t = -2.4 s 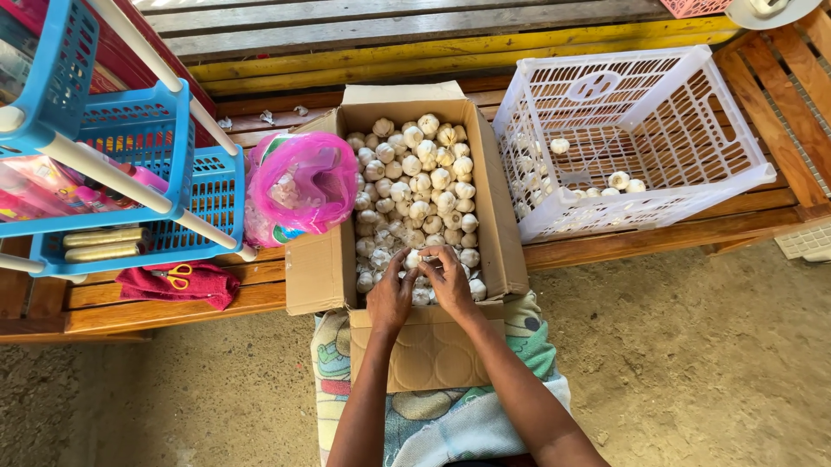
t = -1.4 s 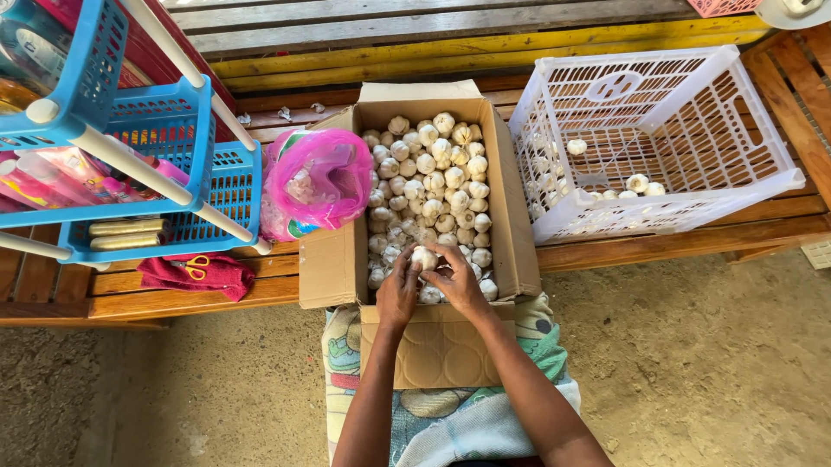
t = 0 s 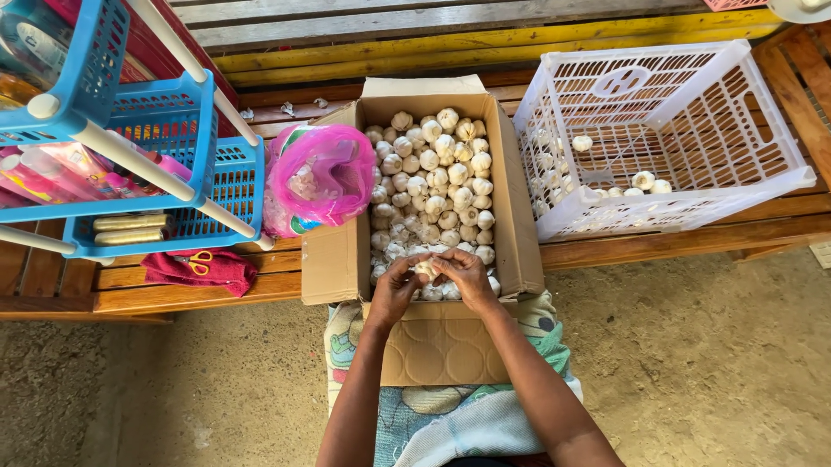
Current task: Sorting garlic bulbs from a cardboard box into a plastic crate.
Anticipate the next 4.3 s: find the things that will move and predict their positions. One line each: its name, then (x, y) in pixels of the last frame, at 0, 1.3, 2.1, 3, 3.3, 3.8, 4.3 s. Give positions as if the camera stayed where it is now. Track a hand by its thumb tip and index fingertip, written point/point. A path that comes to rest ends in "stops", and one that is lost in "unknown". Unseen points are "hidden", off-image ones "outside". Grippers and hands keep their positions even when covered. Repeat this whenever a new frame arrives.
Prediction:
white garlic bulb: (425, 270) (429, 259) (427, 263) (488, 224) (612, 180) (600, 198) (600, 198)
left hand: (426, 277)/(428, 254) (424, 265)/(420, 254) (421, 264)/(421, 259) (394, 266)/(391, 254) (382, 259)/(375, 240) (392, 263)/(388, 249) (394, 264)/(394, 256)
right hand: (438, 259)/(433, 262) (429, 273)/(428, 247) (422, 275)/(422, 252) (490, 235)/(500, 214) (610, 179)/(629, 169) (462, 199)/(462, 190) (432, 231)/(427, 212)

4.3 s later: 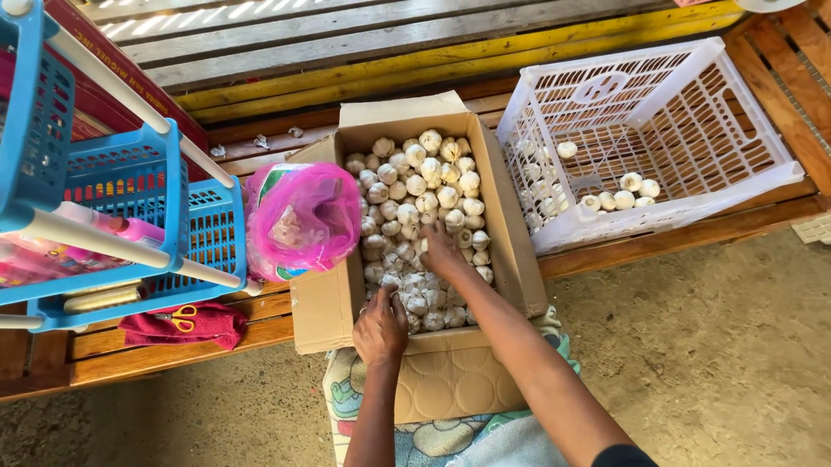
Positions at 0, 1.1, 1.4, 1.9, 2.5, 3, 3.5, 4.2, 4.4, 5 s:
white garlic bulb: (427, 241) (432, 288) (438, 298) (441, 299) (443, 296) (439, 294) (432, 295) (437, 300) stops
left hand: (395, 297)/(393, 289) (434, 299)/(417, 284) (444, 308)/(427, 285) (451, 316)/(430, 292) (437, 303)/(428, 295) (423, 295)/(423, 299) (430, 299)/(424, 286) (447, 314)/(437, 288) stops
right hand: (427, 254)/(421, 234) (445, 291)/(433, 271) (451, 284)/(433, 283) (446, 282)/(435, 291) (464, 277)/(436, 285) (453, 282)/(432, 284) (447, 290)/(436, 284) stops

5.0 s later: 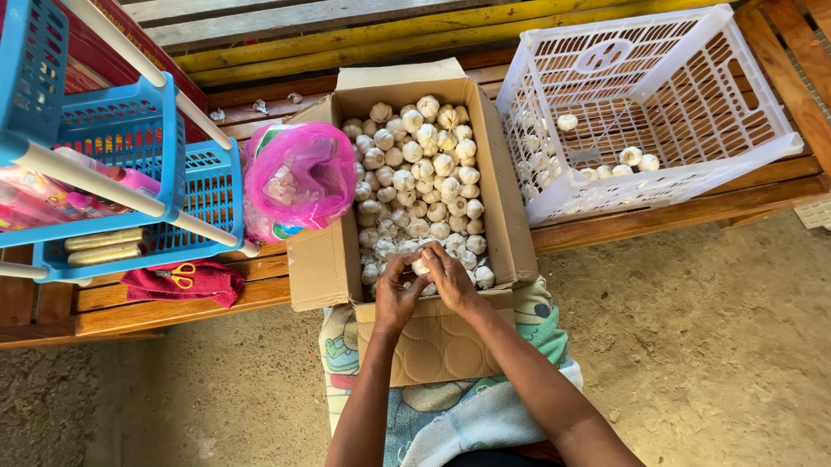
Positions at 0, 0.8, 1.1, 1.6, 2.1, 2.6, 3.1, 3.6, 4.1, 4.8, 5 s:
white garlic bulb: (422, 265) (409, 258) (408, 258) (410, 260) (411, 259) (409, 257) (410, 258) (413, 258) (415, 258) (408, 252) (408, 252)
left hand: (431, 275)/(421, 255) (417, 269)/(402, 243) (415, 270)/(403, 243) (415, 274)/(408, 242) (407, 265)/(405, 240) (410, 266)/(408, 243) (400, 257)/(408, 241) (408, 260)/(410, 240) (409, 259)/(412, 240) (412, 262)/(404, 236) (413, 264)/(404, 237)

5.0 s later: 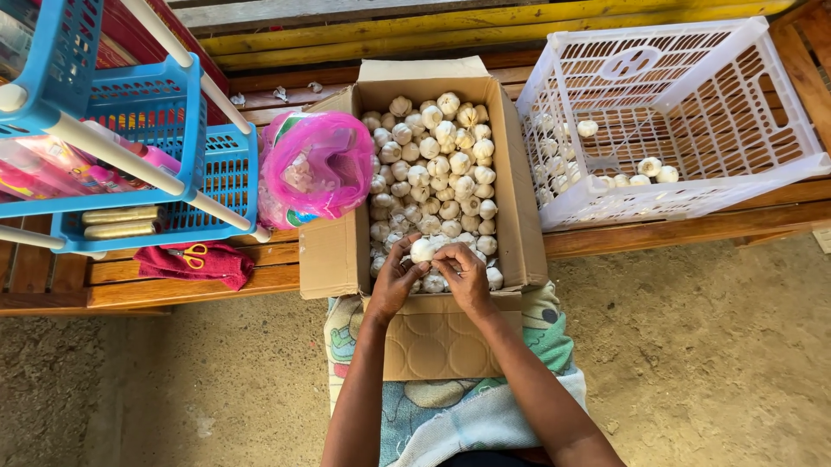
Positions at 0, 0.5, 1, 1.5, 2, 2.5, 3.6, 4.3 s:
right hand: (434, 262)/(438, 255) (434, 261)/(438, 255) (433, 262)/(437, 254) (433, 261)/(438, 257) (438, 256)/(431, 240) (437, 259)/(430, 238) (435, 255)/(426, 249) (440, 255)/(438, 246)

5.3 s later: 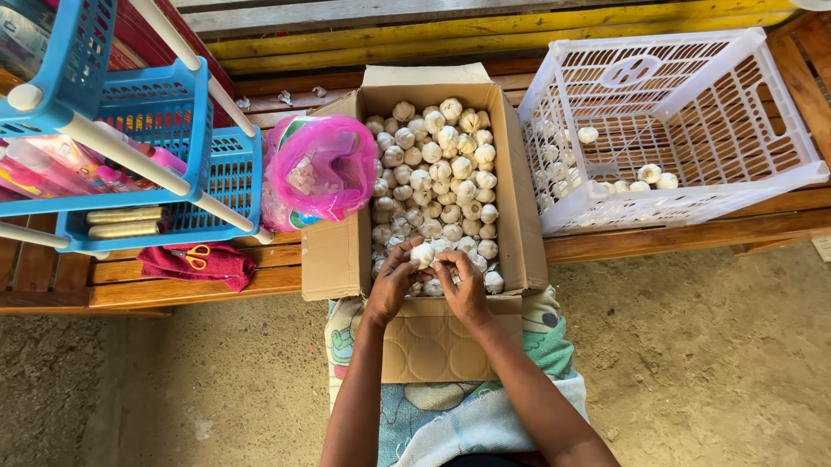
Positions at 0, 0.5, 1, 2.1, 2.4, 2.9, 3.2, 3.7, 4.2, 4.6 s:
left hand: (415, 261)/(421, 239) (422, 264)/(427, 243) (424, 266)/(426, 246) (424, 260)/(427, 242) (422, 261)/(428, 242) (429, 265)/(425, 243) (425, 261)/(423, 240) (431, 263)/(427, 239) (434, 270)/(429, 241) (435, 277)/(430, 242)

